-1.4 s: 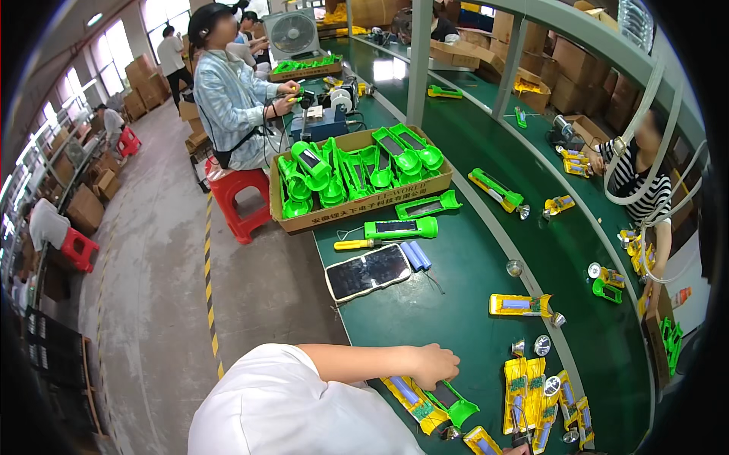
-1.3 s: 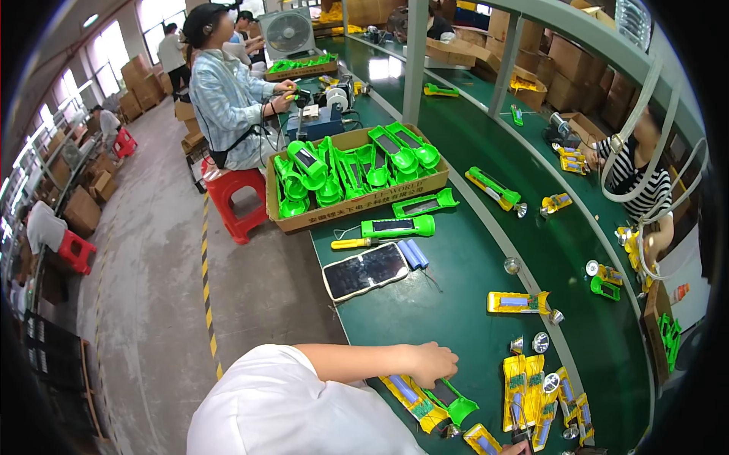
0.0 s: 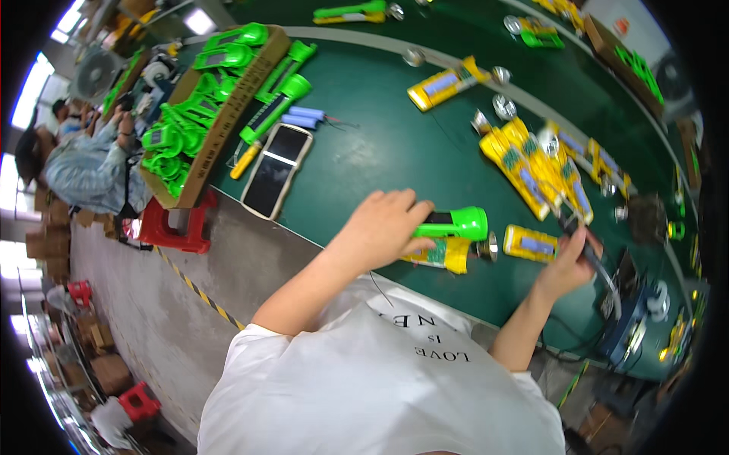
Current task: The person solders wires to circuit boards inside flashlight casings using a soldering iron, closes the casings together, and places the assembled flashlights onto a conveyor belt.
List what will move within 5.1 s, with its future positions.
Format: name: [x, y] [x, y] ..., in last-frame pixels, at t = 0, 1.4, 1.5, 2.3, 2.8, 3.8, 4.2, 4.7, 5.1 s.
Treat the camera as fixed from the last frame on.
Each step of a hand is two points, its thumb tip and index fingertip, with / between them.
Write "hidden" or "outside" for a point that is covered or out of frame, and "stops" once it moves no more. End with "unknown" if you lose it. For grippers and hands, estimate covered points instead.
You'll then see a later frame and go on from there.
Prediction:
soldering iron: [579, 237] [577, 233] [577, 233] [553, 319] [538, 318] [507, 312] [496, 304] [491, 298] [491, 298]
green flashlight casing half: [439, 224] [440, 215] [441, 211] [432, 205] stops
left hand: [427, 241]/[428, 208] [418, 211]/[415, 203] [427, 209]/[427, 199] [413, 266]/[417, 260] [417, 264]/[419, 259] [416, 251]/[418, 248] [422, 249]/[426, 248] stops
right hand: [581, 228]/[579, 228] [578, 226]/[580, 225] [576, 226]/[579, 225] [565, 333]/[567, 318] [549, 330]/[552, 318] [508, 318]/[520, 307] [496, 309]/[510, 299] [486, 302]/[501, 291] [485, 302]/[501, 290]

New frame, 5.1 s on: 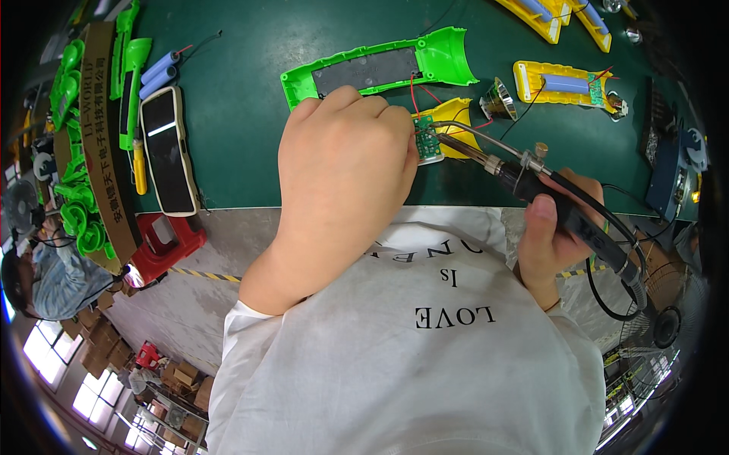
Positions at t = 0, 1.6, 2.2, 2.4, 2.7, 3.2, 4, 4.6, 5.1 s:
soldering iron: [535, 191] [530, 190] [532, 193] [528, 191] [529, 191] [526, 194] [531, 194] [537, 179] [545, 148]
right hand: [528, 200]/[546, 173] [519, 199]/[542, 173] [516, 201]/[541, 177] [513, 201]/[539, 176] [514, 199]/[539, 176] [512, 201]/[538, 179] [516, 202]/[541, 179] [521, 179]/[549, 164] [529, 131]/[544, 131]

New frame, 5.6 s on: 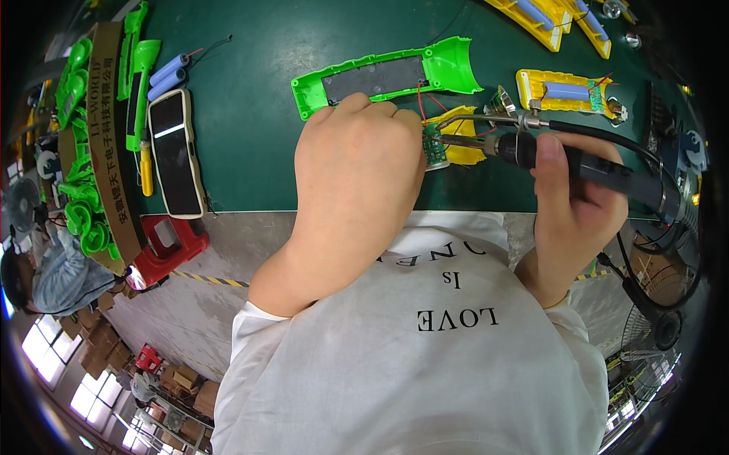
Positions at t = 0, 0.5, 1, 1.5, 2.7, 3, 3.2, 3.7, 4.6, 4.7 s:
soldering iron: [547, 154] [544, 155] [541, 171] [551, 159] [567, 154] [570, 164] [575, 185] [577, 214] [540, 208] [540, 208]
yellow flashlight casing with battery and circuit board: [429, 143] [428, 140] [429, 150] [420, 141] [397, 152] [397, 152] [397, 152] [397, 137] [404, 141] [404, 140]
left hand: [400, 146]/[402, 141] [398, 144]/[399, 140] [398, 152]/[400, 148] [408, 149]/[404, 141] [360, 229]/[380, 208] [382, 213]/[389, 194] [400, 198]/[395, 187] [402, 161]/[400, 157] [402, 168]/[402, 165] [402, 167]/[401, 166]
right hand: [538, 139]/[548, 135] [532, 143]/[550, 144] [532, 158]/[548, 155] [544, 162]/[553, 152] [579, 158]/[578, 150] [581, 165]/[579, 159] [587, 187]/[586, 179] [586, 217]/[589, 203] [528, 202]/[545, 188] [527, 202]/[543, 189]

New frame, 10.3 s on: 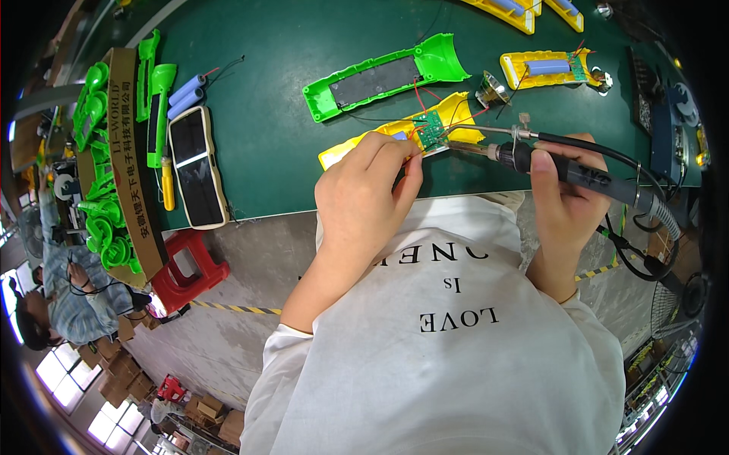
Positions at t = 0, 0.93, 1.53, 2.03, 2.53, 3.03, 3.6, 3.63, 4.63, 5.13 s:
soldering iron: [538, 160] [538, 162] [538, 161] [536, 160] [553, 161] [607, 161] [623, 110] [622, 99] [579, 85] [593, 101]
green flashlight casing half: [384, 78] [384, 78] [384, 78] [384, 78] [384, 78] [384, 78] [391, 82] [386, 75] outside outside
yellow flashlight casing with battery and circuit board: [407, 133] [406, 136] [406, 136] [406, 135] [406, 133] [415, 137] [405, 130] [402, 122] outside outside
left hand: [411, 158]/[409, 154] [415, 166]/[411, 159] [413, 161]/[412, 157] [414, 160]/[413, 156] [412, 157]/[411, 154] [411, 184]/[387, 123] [389, 164]/[385, 118] [384, 160]/[380, 116] outside outside
right hand: [528, 155]/[543, 150] [530, 147]/[545, 153] [529, 146]/[544, 151] [527, 148]/[542, 151] [548, 155]/[557, 150] [613, 157]/[611, 151] [623, 100]/[619, 98] [625, 96]/[621, 95] [595, 86]/[590, 82] [594, 97]/[592, 91]

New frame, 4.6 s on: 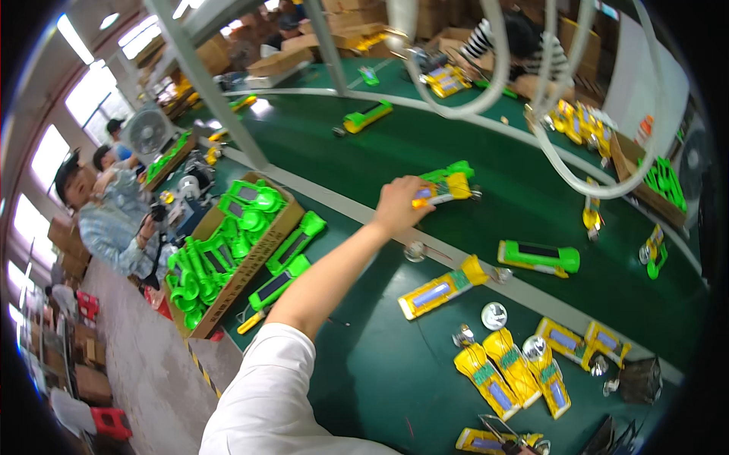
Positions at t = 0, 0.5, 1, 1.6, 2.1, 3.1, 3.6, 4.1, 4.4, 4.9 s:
soldering iron: [515, 446] outside [532, 427] [532, 437] [550, 431] [618, 404] [625, 401] [584, 397] [580, 392] [577, 394]
green flashlight casing half: [439, 176] [441, 195] stops
yellow flashlight casing with battery and circuit board: [439, 193] [436, 217] stops
yellow flashlight casing with battery and circuit board: [442, 289] [442, 289] [406, 303] [282, 282] [349, 331] [336, 333] [361, 325] [377, 371] [393, 402] [387, 411]
green flashlight casing half: hidden hidden hidden hidden hidden [311, 303] [348, 307] [379, 347] [404, 375] [398, 384]
left hand: [427, 209]/[424, 187] [425, 262]/[418, 231] [391, 324]/[382, 298] [282, 314]/[264, 290] [341, 350]/[334, 325] [317, 282]/[319, 271] [382, 331]/[383, 290] [408, 353]/[409, 341] [432, 377]/[431, 363] [430, 381]/[436, 359]
right hand: [523, 452]/[529, 444] outside/[525, 449] [539, 434]/[536, 430] [535, 436]/[535, 433] [552, 427]/[554, 427] [626, 404]/[626, 390] [636, 409]/[633, 394] [588, 390]/[585, 395] [585, 388]/[582, 389] [581, 389]/[582, 385]

